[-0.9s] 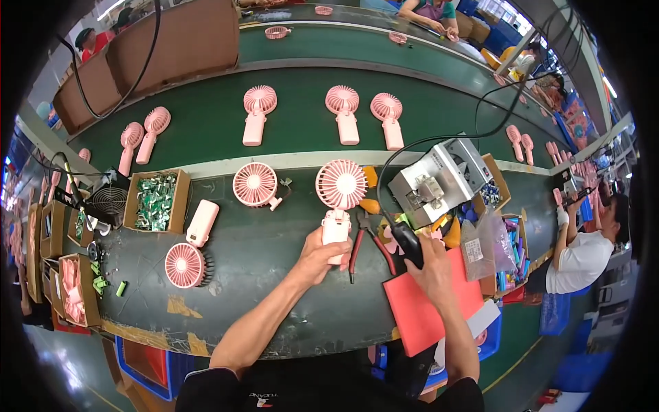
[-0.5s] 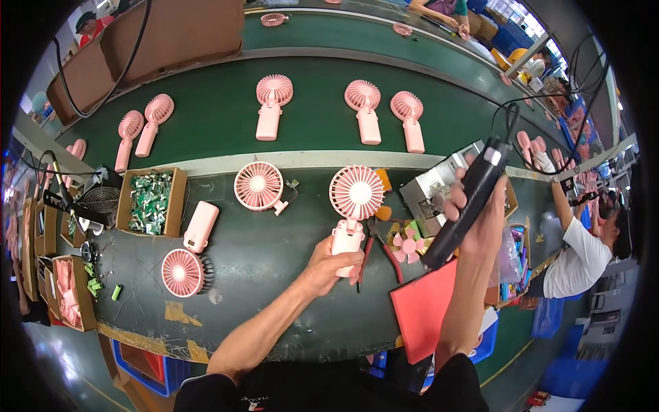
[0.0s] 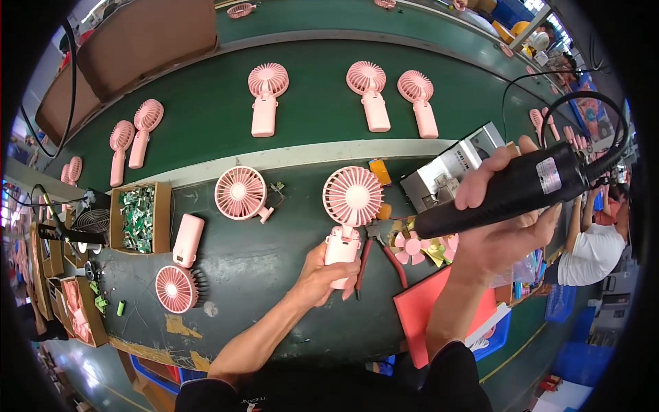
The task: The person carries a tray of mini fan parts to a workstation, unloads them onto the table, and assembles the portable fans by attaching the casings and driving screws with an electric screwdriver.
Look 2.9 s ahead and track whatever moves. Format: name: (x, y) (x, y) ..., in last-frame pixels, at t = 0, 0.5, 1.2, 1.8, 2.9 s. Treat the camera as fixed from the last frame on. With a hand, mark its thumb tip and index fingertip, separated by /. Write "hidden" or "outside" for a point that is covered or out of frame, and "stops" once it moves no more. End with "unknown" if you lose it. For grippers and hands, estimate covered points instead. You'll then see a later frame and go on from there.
pink handheld mini fan: (349, 220) (354, 220) (349, 215) (339, 217) (333, 215)
black electric screwdriver: (501, 193) (451, 226) (418, 224) (519, 191) (437, 197)
left hand: (357, 267)/(358, 247) (360, 269)/(360, 252) (358, 267)/(358, 251) (348, 262)/(347, 242) (345, 255)/(342, 241)
right hand: (560, 208)/(518, 132) (472, 264)/(445, 169) (407, 243)/(409, 186) (497, 172)/(500, 162) (424, 207)/(428, 154)

